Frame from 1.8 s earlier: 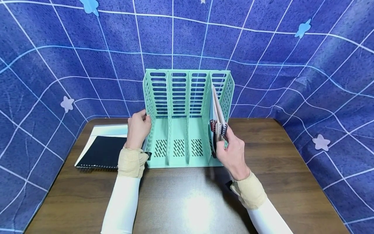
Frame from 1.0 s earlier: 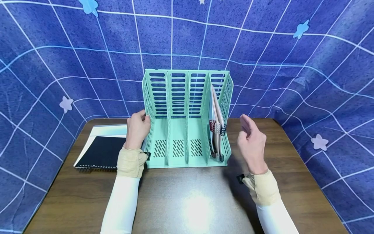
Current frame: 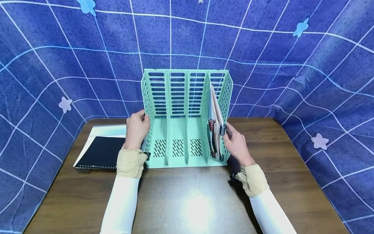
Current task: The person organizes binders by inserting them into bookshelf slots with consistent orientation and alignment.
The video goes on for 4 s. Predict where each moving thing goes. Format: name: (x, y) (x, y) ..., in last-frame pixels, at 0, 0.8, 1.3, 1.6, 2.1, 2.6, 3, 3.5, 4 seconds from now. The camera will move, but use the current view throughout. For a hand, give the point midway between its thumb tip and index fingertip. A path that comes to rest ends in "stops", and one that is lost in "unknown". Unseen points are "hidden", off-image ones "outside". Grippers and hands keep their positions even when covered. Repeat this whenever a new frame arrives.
black spiral notebook: (103, 152) (103, 152) (103, 152) (103, 152) (103, 152) (103, 152) (110, 160) (109, 158) (107, 155)
left hand: (145, 115) (146, 113) (128, 106) (124, 110) (119, 139) (115, 165) (114, 164) (112, 161) (109, 158)

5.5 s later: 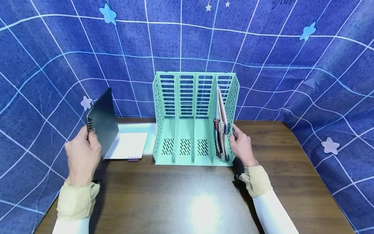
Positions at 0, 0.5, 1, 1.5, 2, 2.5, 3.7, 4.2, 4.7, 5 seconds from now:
black spiral notebook: (103, 122) (109, 115) (140, 112) (179, 111) (195, 115) (198, 117) stops
left hand: (89, 133) (90, 133) (122, 129) (162, 125) (182, 126) (189, 127) (189, 123) (189, 124) (191, 127) (192, 127)

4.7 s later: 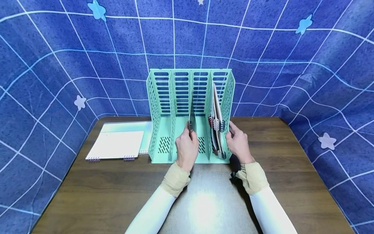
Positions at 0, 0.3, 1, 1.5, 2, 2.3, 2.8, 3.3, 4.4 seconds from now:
pale purple ring binder: (116, 145) (116, 145) (116, 145) (116, 145) (116, 145) (116, 145) (116, 145) (111, 144) (111, 137)
left hand: (186, 126) (187, 125) (184, 121) (146, 118) (128, 136) (125, 144) (125, 153) (122, 154) (107, 137)

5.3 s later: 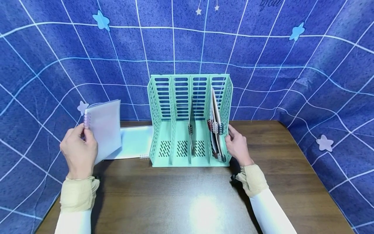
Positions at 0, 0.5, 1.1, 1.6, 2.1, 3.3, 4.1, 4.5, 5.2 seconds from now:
pale purple ring binder: (105, 129) (104, 122) (112, 113) (127, 105) (168, 107) (198, 123) (200, 130) stops
left hand: (82, 128) (77, 122) (86, 120) (105, 117) (142, 115) (182, 128) (187, 135) (187, 137) (186, 139)

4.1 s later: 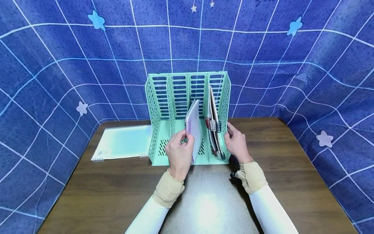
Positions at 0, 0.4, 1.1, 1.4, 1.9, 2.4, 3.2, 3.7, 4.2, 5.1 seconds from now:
left hand: (185, 133) (185, 136) (185, 138) (185, 136) (185, 136) (184, 139) (184, 138) (184, 137) (186, 137) (144, 133)

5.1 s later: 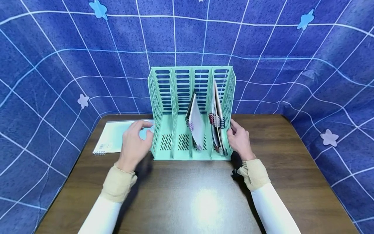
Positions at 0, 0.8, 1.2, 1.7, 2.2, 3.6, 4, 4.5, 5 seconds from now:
light blue ring binder: (119, 136) (119, 136) (119, 136) (127, 133) (126, 136) (114, 121) (111, 117) (120, 108) (155, 124)
left hand: (146, 129) (138, 145) (137, 144) (135, 145) (133, 143) (97, 126) (91, 124) (98, 124) (122, 134)

